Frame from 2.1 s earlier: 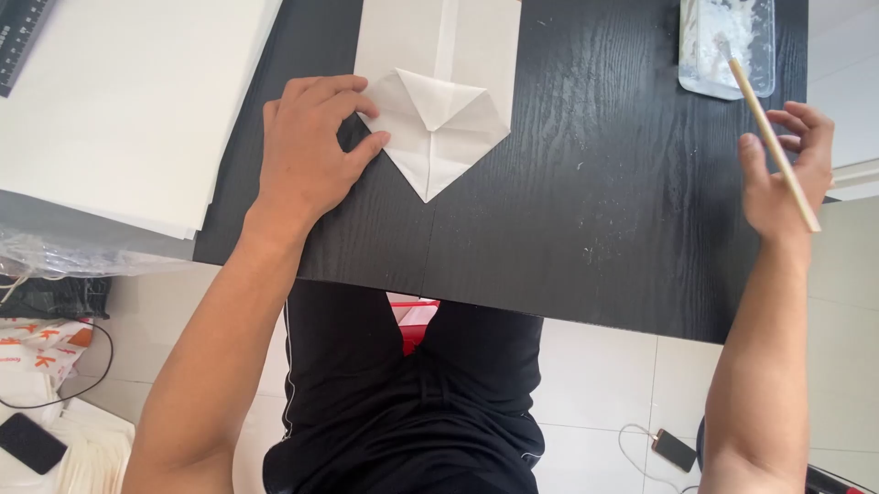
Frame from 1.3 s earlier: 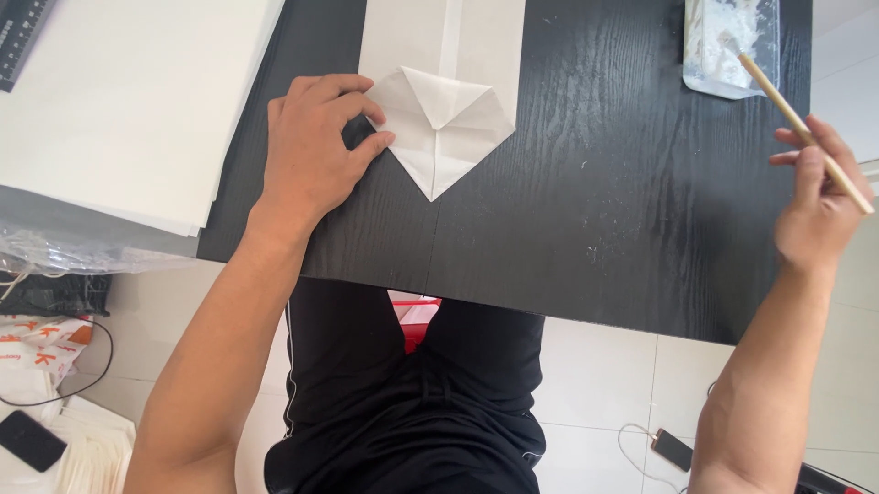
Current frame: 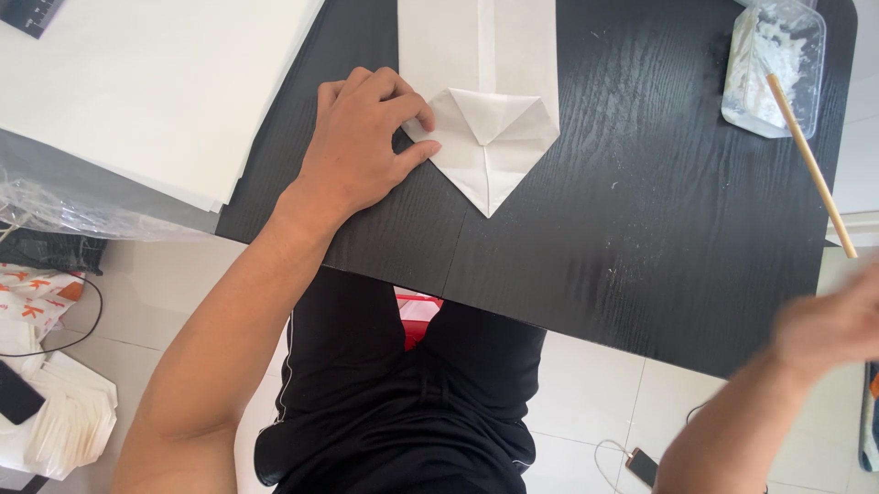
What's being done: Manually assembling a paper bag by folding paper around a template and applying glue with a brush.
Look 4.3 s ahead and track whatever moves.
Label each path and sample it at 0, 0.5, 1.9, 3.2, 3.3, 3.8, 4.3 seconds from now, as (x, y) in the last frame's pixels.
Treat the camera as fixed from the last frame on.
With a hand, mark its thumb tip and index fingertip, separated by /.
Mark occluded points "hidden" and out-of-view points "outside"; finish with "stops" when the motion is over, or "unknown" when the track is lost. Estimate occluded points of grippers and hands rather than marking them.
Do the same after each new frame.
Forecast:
white paper bag: (482, 93) (478, 94) (470, 78) (468, 64) (469, 63) (472, 69) (475, 76)
left hand: (433, 148)/(427, 134) (437, 155)/(420, 140) (422, 138)/(447, 97) (422, 127)/(443, 90) (421, 126)/(444, 91) (483, 188)/(483, 119) (487, 193)/(447, 162)
right hand: (876, 268)/(853, 282) (508, 207)/(540, 236) (511, 164)/(520, 184) (490, 123)/(495, 125) (489, 122)/(494, 125) (485, 120)/(498, 74) (488, 123)/(498, 70)

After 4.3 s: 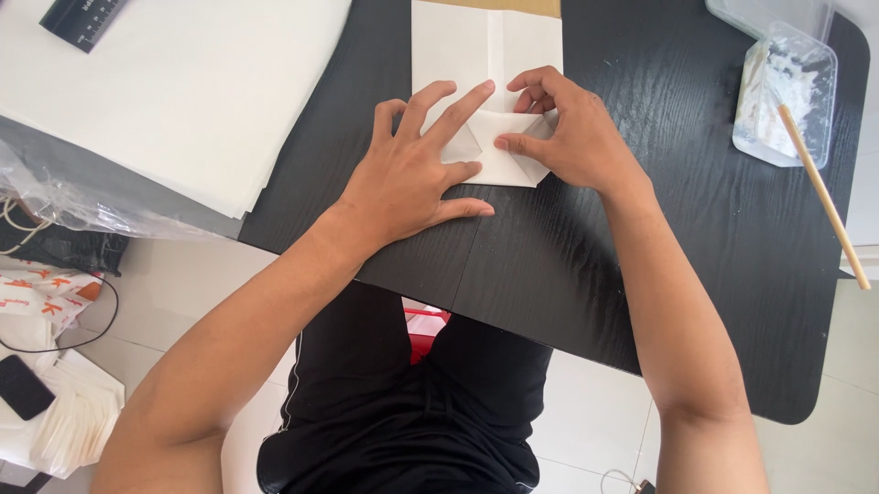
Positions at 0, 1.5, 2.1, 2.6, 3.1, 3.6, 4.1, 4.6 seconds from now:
white paper bag: (489, 99) (496, 93) (490, 90) (490, 89) (487, 89) (485, 87) (487, 86) (493, 133)
brown cardboard template: (515, 5) (541, 9) hidden hidden outside outside outside (501, 18)
left hand: (497, 211)/(459, 180) (505, 207)/(493, 148) (476, 169)/(492, 148) (459, 172)/(491, 148) (456, 171)/(488, 151) (456, 169)/(486, 150) (468, 162)/(478, 119) (462, 189)/(464, 180)
right hand: (500, 144)/(511, 94) (522, 174)/(536, 100) (532, 208)/(483, 174) (553, 229)/(519, 180) (514, 217)/(505, 167) (520, 184)/(530, 137) (496, 144)/(501, 124) (509, 222)/(511, 200)

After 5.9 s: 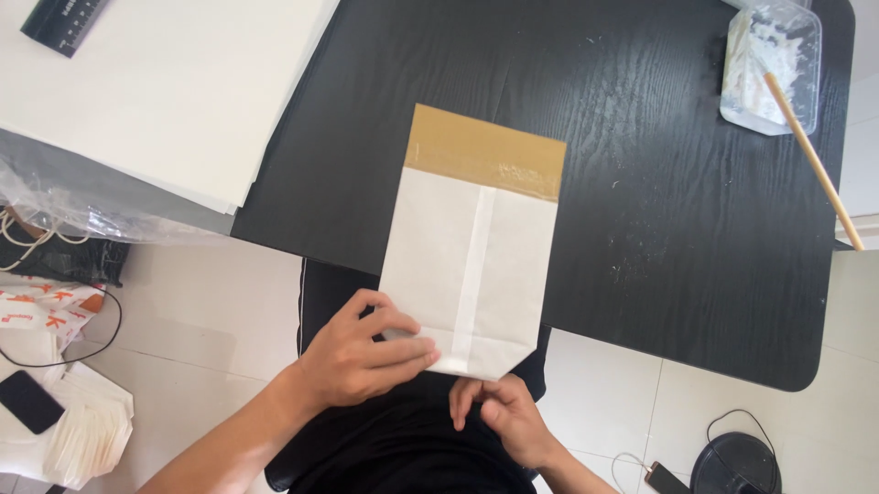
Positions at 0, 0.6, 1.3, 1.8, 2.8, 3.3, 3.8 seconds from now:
white paper bag: (470, 274) (469, 280) (455, 324) (410, 367) (351, 351) (325, 374) (492, 311)
brown cardboard template: (485, 151) (488, 150) (466, 231) (359, 322) (245, 306) (180, 333) (144, 283)
left hand: (423, 358)/(431, 356) (431, 396)/(411, 364) (418, 372)/(424, 362) (319, 370)/(337, 305) (191, 312)/(168, 345) (109, 354)/(132, 358) outside
right hand: (484, 405)/(462, 419) (489, 357)/(460, 378) (465, 372)/(454, 354) (453, 385)/(447, 373) (415, 386)/(412, 367) (399, 407)/(404, 403) (574, 361)/(578, 336)

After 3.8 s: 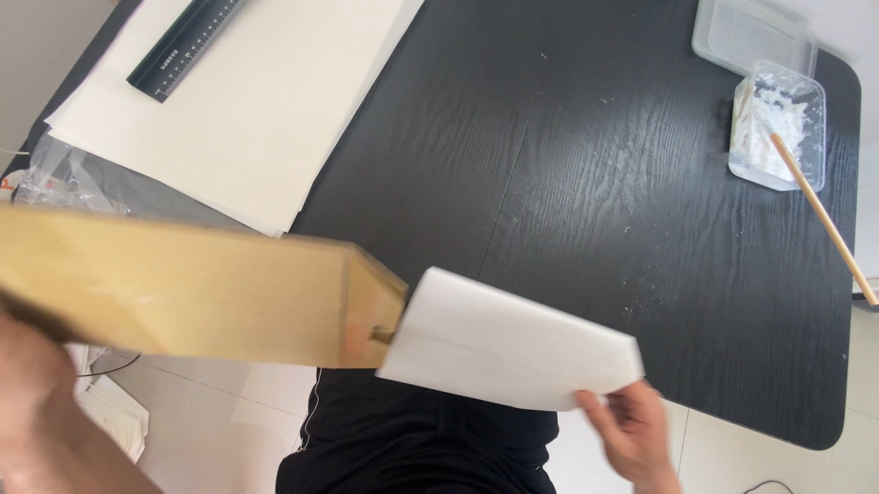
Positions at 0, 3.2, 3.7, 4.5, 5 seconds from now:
brown cardboard template: (192, 292) (474, 232) stops
white sheet of paper: (240, 96) (298, 84) (307, 80) (292, 93) (279, 88)
black ruler: (184, 45) (196, 97) (202, 93) (211, 76) (212, 65)
left hand: (12, 240)/(42, 192) outside outside outside outside

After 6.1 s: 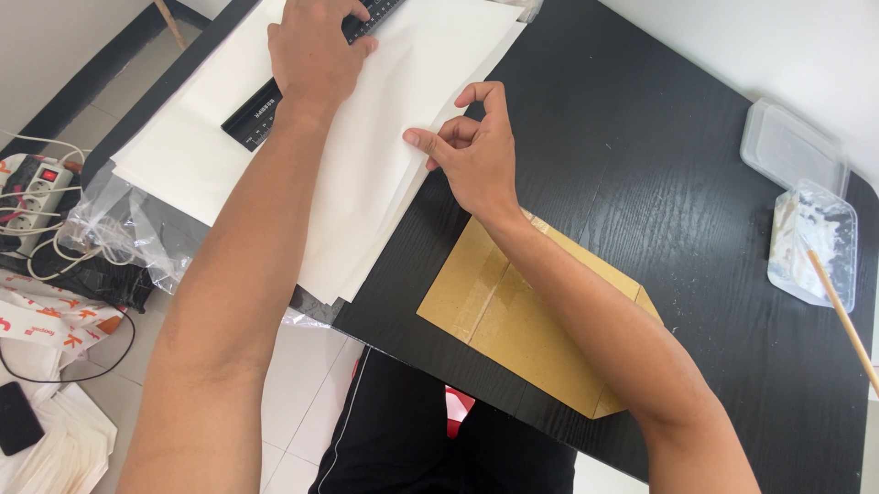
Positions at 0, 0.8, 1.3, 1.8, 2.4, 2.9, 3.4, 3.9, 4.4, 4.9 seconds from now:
brown cardboard template: (529, 320) (529, 320) (529, 320) (529, 320) (529, 320) (529, 320) (734, 412) (707, 432) (691, 447) (694, 430)
white sheet of paper: (352, 151) (351, 150) (363, 150) (394, 156) (475, 237) (553, 285) (575, 242) (581, 248) (579, 252) (587, 259)
black ruler: (269, 104) (270, 100) (259, 92) (252, 87) (246, 87) (279, 56) stops
left hand: (373, 42)/(363, 23) (372, 40)/(366, 22) (364, 40)/(362, 19) (361, 37)/(358, 12) (358, 37)/(354, 11) (534, 247)/(534, 234) (560, 216)/(559, 202) (564, 210)/(572, 200) (562, 211)/(572, 201) (574, 222)/(576, 219)
right hand: (406, 131)/(459, 112) (437, 125)/(467, 161) (443, 117)/(462, 154) (487, 120)/(481, 128) (611, 240)/(583, 226) (677, 311)/(656, 331) (735, 401)/(788, 378) (737, 421)/(771, 392) (720, 431)/(745, 394) (762, 387)/(768, 389)

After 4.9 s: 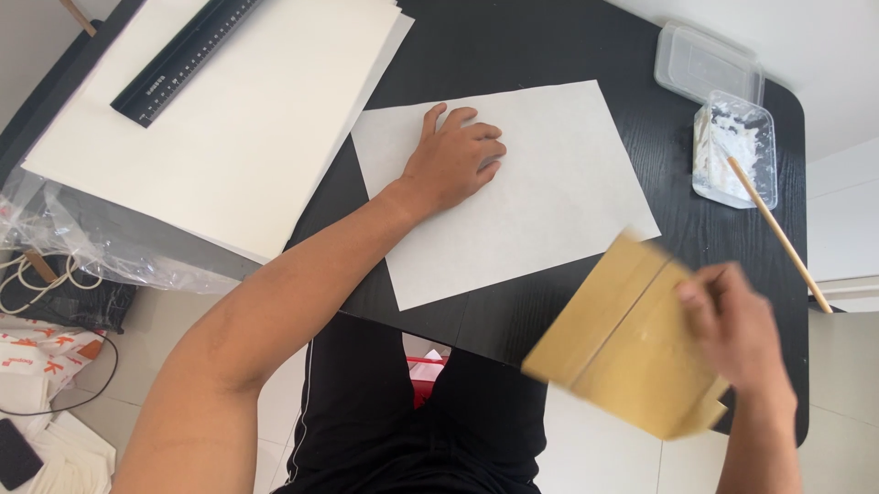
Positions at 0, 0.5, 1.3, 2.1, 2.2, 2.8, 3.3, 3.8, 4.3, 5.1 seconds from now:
brown cardboard template: (632, 336) (565, 141) (528, 154) (535, 161) (534, 161) (533, 168) (529, 168) (523, 166) (526, 168) (534, 155)
white sheet of paper: (504, 191) (476, 223) (509, 260) (509, 260) (509, 260) (509, 260) (509, 260) (509, 260) (509, 260) (522, 255)
left hand: (494, 161)/(498, 159) (481, 108)/(485, 113) (479, 140)/(482, 127) (486, 144)/(475, 124) (485, 143)/(473, 128) (468, 136)/(467, 141) (497, 139)/(482, 112) (503, 138)/(478, 113) (459, 145)/(468, 121) (466, 150)/(470, 126)
right hand: (688, 285)/(698, 288) (638, 140)/(639, 132) (587, 160)/(591, 166) (592, 175)/(605, 143) (590, 175)/(603, 141) (588, 169)/(594, 153) (593, 175)/(598, 159) (588, 173)/(592, 158) (594, 176)/(596, 160) (593, 199)/(599, 164)

